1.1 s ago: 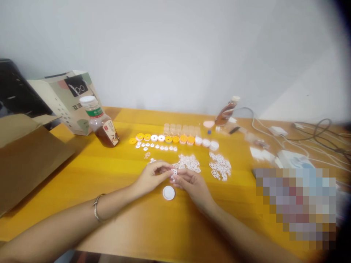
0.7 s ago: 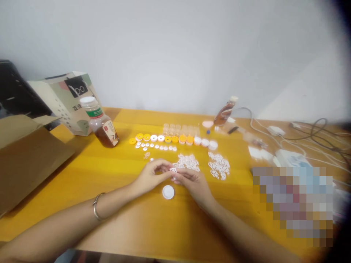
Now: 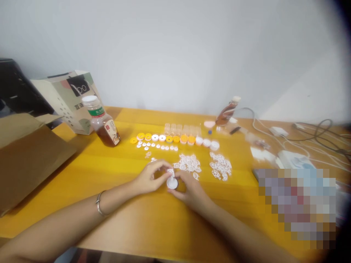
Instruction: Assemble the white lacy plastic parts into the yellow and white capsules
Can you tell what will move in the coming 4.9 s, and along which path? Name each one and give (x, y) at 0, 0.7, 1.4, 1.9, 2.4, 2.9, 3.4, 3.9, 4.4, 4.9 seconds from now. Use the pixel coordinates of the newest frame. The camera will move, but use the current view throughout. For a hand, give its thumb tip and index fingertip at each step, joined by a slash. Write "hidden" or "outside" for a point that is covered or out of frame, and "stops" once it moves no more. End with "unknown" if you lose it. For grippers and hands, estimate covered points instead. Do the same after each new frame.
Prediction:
clear plastic capsule cover: (167, 130) (167, 130) (167, 130) (167, 130) (166, 129) (167, 150) (171, 178) (171, 178) (172, 174) (171, 175)
left hand: (171, 173)/(173, 170) (171, 179)/(171, 180) (172, 182)/(171, 182) (171, 172)/(172, 166) (168, 132)/(165, 128) (172, 154)/(169, 148) (171, 182)/(173, 175) (171, 183)/(173, 175) (169, 174)/(171, 165) (168, 174)/(175, 164)

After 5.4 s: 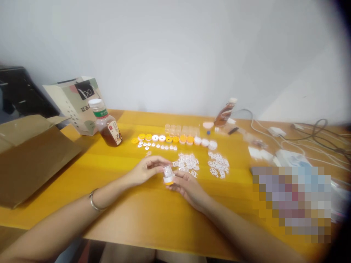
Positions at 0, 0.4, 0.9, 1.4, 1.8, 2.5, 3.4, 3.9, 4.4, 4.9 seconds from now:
white round capsule base: (169, 180) (169, 180) (169, 179) (169, 178) (171, 178) (173, 171) (189, 156) (207, 152) (224, 147) (243, 142)
white lacy plastic insert: (168, 172) (168, 173) (168, 173) (168, 172) (169, 170) (171, 167) (195, 154) hidden hidden hidden
clear plastic capsule cover: (168, 171) (168, 172) (168, 171) (167, 170) (169, 169) (170, 167) (196, 153) hidden hidden hidden
left hand: (165, 169)/(170, 165) (165, 170)/(172, 164) (164, 168)/(171, 164) (168, 173)/(169, 169) (169, 176)/(173, 170) (174, 174)/(173, 168) (174, 190)/(177, 164) (174, 236)/(193, 204) (174, 236)/(194, 204) (175, 230)/(191, 207)
right hand: (171, 178)/(167, 177) (171, 178)/(168, 177) (170, 179)/(168, 177) (168, 181)/(168, 176) (171, 179)/(167, 174) (174, 175)/(178, 173) (190, 155)/(188, 152) unknown

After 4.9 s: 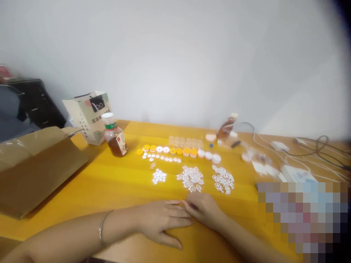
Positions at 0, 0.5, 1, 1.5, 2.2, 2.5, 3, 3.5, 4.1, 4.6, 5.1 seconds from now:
small white disc: (144, 156) (145, 155) (153, 162) (172, 193) (174, 194) (174, 194) hidden hidden hidden hidden hidden
yellow round capsule disc: (139, 151) (139, 151) (139, 151) (139, 151) (141, 150) (140, 152) (173, 187) (173, 192) stops
small translucent ring: (152, 167) (152, 167) (152, 167) (152, 167) (152, 167) (152, 167) (152, 167) (152, 167) (152, 167) (152, 167) (167, 189)
left hand: (181, 251)/(196, 225) (146, 155)/(147, 154) (153, 162)/(153, 163) (173, 193)/(172, 193) (144, 157)/(145, 150) (142, 154)/(142, 147) (171, 193)/(176, 180) (174, 198)/(179, 187) (148, 166)/(150, 167) (151, 167)/(152, 168) (166, 188)/(168, 188)
right hand: (185, 201)/(191, 210) (186, 199)/(195, 208) (186, 199)/(196, 208) (184, 199)/(191, 209) (178, 205)/(186, 213) (179, 203)/(189, 213) (188, 192)/(200, 204) (187, 192)/(198, 203) (188, 191)/(198, 203) (187, 190)/(196, 203) (177, 196)/(174, 188)

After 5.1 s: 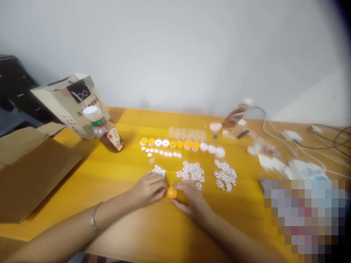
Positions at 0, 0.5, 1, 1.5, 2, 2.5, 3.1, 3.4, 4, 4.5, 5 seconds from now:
small white gear: hidden hidden hidden hidden hidden hidden hidden hidden (157, 173) (166, 185) (170, 189)
left hand: (165, 189)/(167, 189) (168, 190)/(170, 190) (168, 194)/(172, 191) (166, 193)/(173, 189) (167, 194)/(173, 190) (165, 194)/(172, 191) (166, 196)/(172, 192) (166, 198)/(173, 192) (157, 174)/(158, 171) (164, 183)/(167, 184) (169, 186)/(171, 189)

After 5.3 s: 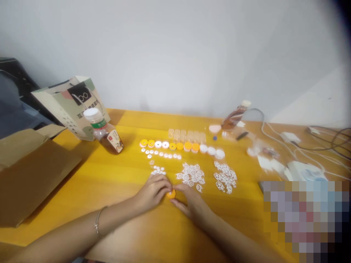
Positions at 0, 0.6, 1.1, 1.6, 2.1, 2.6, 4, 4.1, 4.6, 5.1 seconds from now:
small white gear: hidden hidden hidden hidden hidden (154, 173) (170, 190) stops
left hand: (169, 187)/(171, 191) (170, 191)/(170, 192) (170, 193)/(169, 194) (170, 192)/(168, 192) (161, 181)/(163, 180) (154, 176)/(157, 175) (168, 192)/(171, 192) (168, 193)/(171, 192) (166, 195)/(173, 191) (165, 195)/(173, 192)

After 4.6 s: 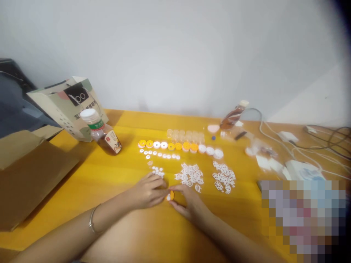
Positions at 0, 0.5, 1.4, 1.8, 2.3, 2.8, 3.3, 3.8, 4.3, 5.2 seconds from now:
yellow round capsule disc: (171, 195) (171, 196) (170, 195) (171, 196) (174, 194) (179, 191) (177, 193) (177, 192) (180, 187) (180, 187)
small white gear: (168, 198) (169, 197) (168, 198) (168, 199) (172, 198) (178, 194) (176, 196) (176, 195) (180, 190) (179, 190)
small white gear: (168, 192) (168, 192) (169, 192) (172, 191) (175, 189) (178, 188) (176, 190) (176, 189) (180, 184) (179, 184)
white round capsule cap: (202, 149) (202, 149) (202, 149) (202, 149) (202, 149) (202, 149) (204, 149) (185, 155) (171, 174) (174, 180)
left hand: (165, 196)/(172, 192) (163, 196)/(172, 193) (165, 194)/(170, 193) (169, 195)/(171, 196) (172, 194)/(174, 194) (184, 179)/(184, 176) (205, 150)/(205, 152) (183, 156)/(183, 156) (168, 173)/(173, 165) (172, 183)/(178, 175)
right hand: (174, 200)/(172, 190) (173, 200)/(169, 197) (174, 200)/(171, 191) (173, 200)/(171, 193) (173, 204)/(174, 189) (178, 198)/(179, 186) (177, 201)/(177, 188) (177, 201)/(177, 187) (180, 194)/(180, 181) (179, 195)/(179, 181)

